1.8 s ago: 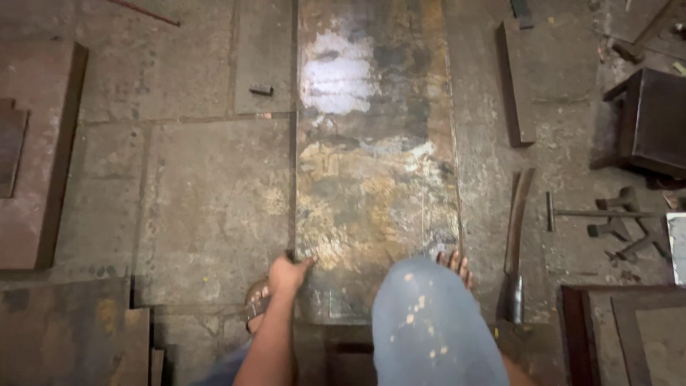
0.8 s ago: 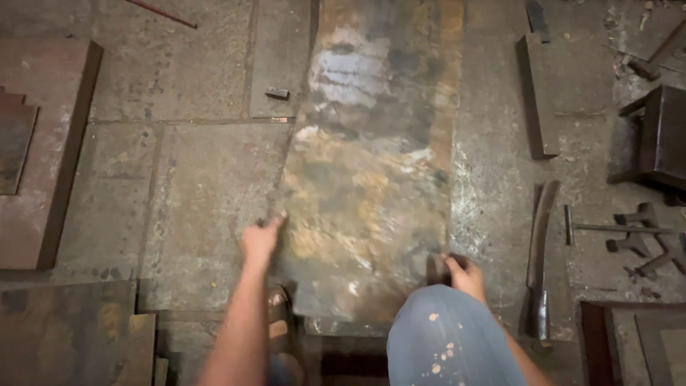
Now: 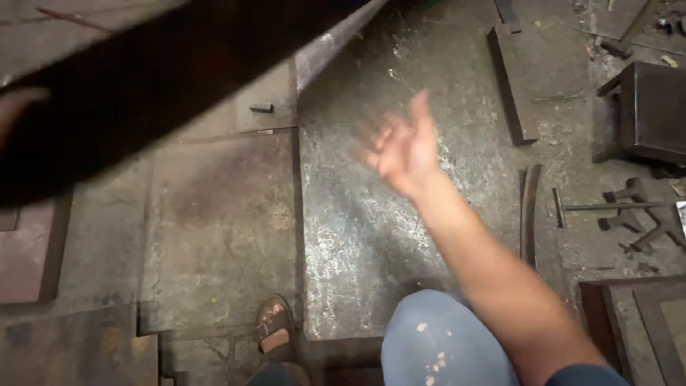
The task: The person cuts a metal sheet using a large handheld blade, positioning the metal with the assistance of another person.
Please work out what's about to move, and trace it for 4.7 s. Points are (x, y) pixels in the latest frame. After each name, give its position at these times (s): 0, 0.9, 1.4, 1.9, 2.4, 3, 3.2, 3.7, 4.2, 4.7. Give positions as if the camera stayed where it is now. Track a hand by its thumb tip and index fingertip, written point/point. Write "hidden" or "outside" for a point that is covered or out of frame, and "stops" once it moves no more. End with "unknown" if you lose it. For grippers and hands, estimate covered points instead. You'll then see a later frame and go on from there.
long rusty metal sheet: (171, 75) (276, 173) (233, 215) (135, 235) (116, 255) (146, 234) (159, 231) (212, 256) (210, 269) (188, 260)
left hand: (59, 94)/(42, 77) (94, 339)/(64, 372) (54, 375)/outside outside (206, 320)/(227, 318) (222, 285)/(230, 278) (237, 288)/(246, 281) (338, 365)/(328, 372) (351, 283)/(339, 257) (159, 350)/(181, 340)
right hand: (424, 102)/(378, 113) (403, 104)/(385, 112) (375, 150)/(363, 150) (222, 385)/(206, 372) outside/(372, 371) (389, 329)/(374, 305) (401, 270)/(389, 267) (443, 204)/(449, 220) (558, 268)/(578, 260) (475, 296)/(456, 290)

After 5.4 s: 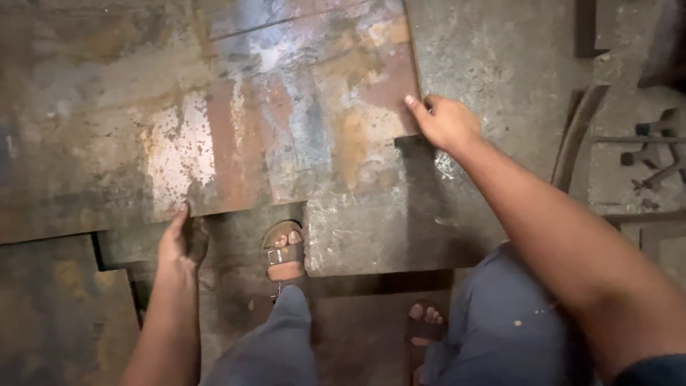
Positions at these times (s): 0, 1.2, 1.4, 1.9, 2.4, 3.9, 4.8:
long rusty metal sheet: (177, 107) (270, 115) (284, 121) (271, 145) stops
long curved metal blade with handle: (575, 139) (575, 139) (575, 139) (552, 180) (548, 184) (674, 119) (672, 198)
left hand: (183, 207)/(187, 202) (441, 102)/(436, 68) (443, 117)/(430, 75) (437, 160)/(423, 87) (434, 168)/(412, 97) (430, 177)/(416, 96) (430, 179)/(421, 99)
right hand: (407, 106)/(429, 113) (466, 147)/(487, 146) (540, 154)/(558, 165) (518, 251)/(522, 250) (511, 234)/(501, 238) (569, 191)/(561, 202) (530, 226)/(533, 233)

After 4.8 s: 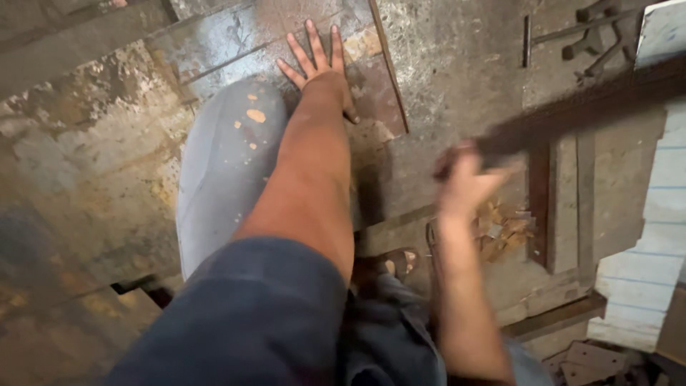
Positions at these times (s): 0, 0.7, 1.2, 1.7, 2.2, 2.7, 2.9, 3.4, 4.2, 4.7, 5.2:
long curved metal blade with handle: (579, 115) (572, 179) (541, 206) (387, 172) (431, 128) (561, 172) (511, 106) (498, 107) (507, 14) (437, 67) (381, 153)
left hand: (361, 118)/(330, 25) (363, 120)/(338, 27) (364, 120)/(340, 33) (362, 120)/(337, 32) (352, 90)/(334, 25) (348, 89)/(330, 33) (346, 69)/(327, 31) (347, 71)/(335, 30) (335, 46)/(314, 21) (330, 48)/(310, 25) (339, 48)/(319, 14)
right hand: (460, 154)/(464, 160) (466, 183)/(473, 189) (445, 220)/(442, 226) (371, 245)/(371, 246) (400, 193)/(403, 200) (464, 182)/(467, 182) (422, 151)/(420, 156) (426, 197)/(427, 197) (421, 95)/(427, 96) (396, 191)/(409, 179) (380, 231)/(383, 233)

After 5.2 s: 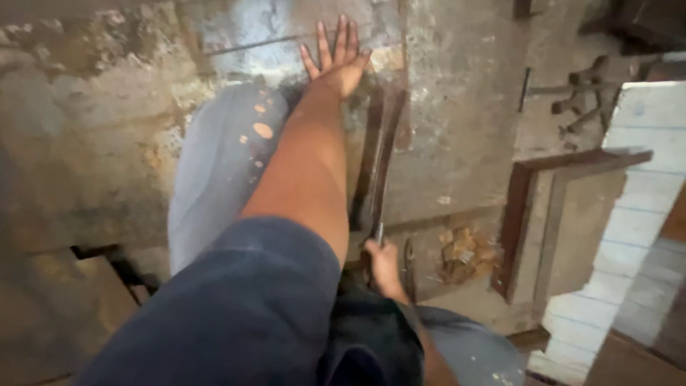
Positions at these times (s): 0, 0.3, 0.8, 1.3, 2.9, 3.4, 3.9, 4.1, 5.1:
long curved metal blade with handle: (384, 166) (552, 67) (397, 172) (425, 123) (544, 159) (494, 145) (468, 196) (555, 203) (392, 153)
left hand: (363, 60)/(348, 24) (364, 106)/(344, 32) (356, 114)/(344, 33) (359, 120)/(343, 34) (362, 174)/(352, 100) (355, 170)/(357, 93) (353, 179)/(352, 99) (352, 181)/(350, 104) (348, 183)/(345, 105)
right hand: (368, 241)/(370, 244) (448, 149)/(447, 155) (381, 247)/(385, 251) (399, 187)/(396, 197) (460, 199)/(454, 208) (435, 232)/(439, 234) (418, 272)/(411, 279) (465, 230)/(464, 230) (400, 215)/(407, 218)

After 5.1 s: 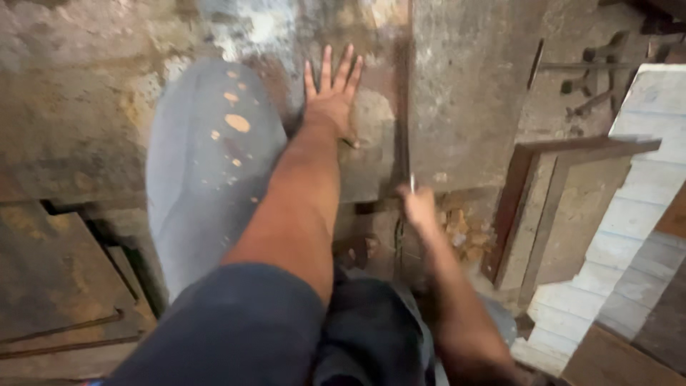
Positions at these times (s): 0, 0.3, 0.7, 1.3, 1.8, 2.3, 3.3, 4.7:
long rusty metal sheet: (134, 86) (134, 86) (134, 86) (134, 86) (134, 86) (134, 86) (134, 86) (15, 14)
long curved metal blade with handle: (405, 118) (430, 113) (428, 76) (467, 36) (624, 58) (405, 119) (468, 36) (468, 36)
left hand: (355, 147)/(360, 56) (350, 148)/(359, 58) (353, 148)/(360, 57) (351, 149)/(361, 57) (349, 142)/(359, 52) (349, 141)/(363, 52) (321, 70)/(321, 14) outside
right hand: (404, 186)/(410, 189) (407, 211)/(419, 203) (418, 150)/(422, 155) (428, 112)/(430, 123) (503, 109)/(501, 117) (408, 176)/(405, 180) (316, 132)/(309, 105) (344, 38)/(328, 40)

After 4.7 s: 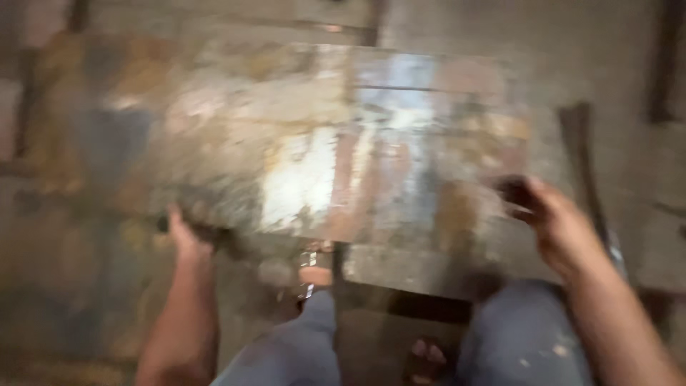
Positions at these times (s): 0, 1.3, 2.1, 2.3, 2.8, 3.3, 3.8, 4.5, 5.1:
long rusty metal sheet: (268, 139) (193, 106) (45, 227) (89, 213) (127, 230) (126, 219) (201, 169) (239, 124) (247, 98)
left hand: (169, 205)/(195, 199) (88, 229)/(94, 219) (96, 233)/(96, 222) (147, 205)/(149, 194) (182, 194)/(192, 182) (195, 158)/(234, 145) (144, 226)/(142, 244) (200, 195)/(214, 198) (267, 183)/(276, 190)
right hand: (526, 183)/(501, 184) (371, 67)/(360, 66) (321, 223)/(325, 221) (266, 282)/(264, 276) (211, 334)/(207, 339) (211, 285)/(207, 294) (283, 165)/(284, 168) (312, 76)/(317, 75) (406, 170)/(398, 184)

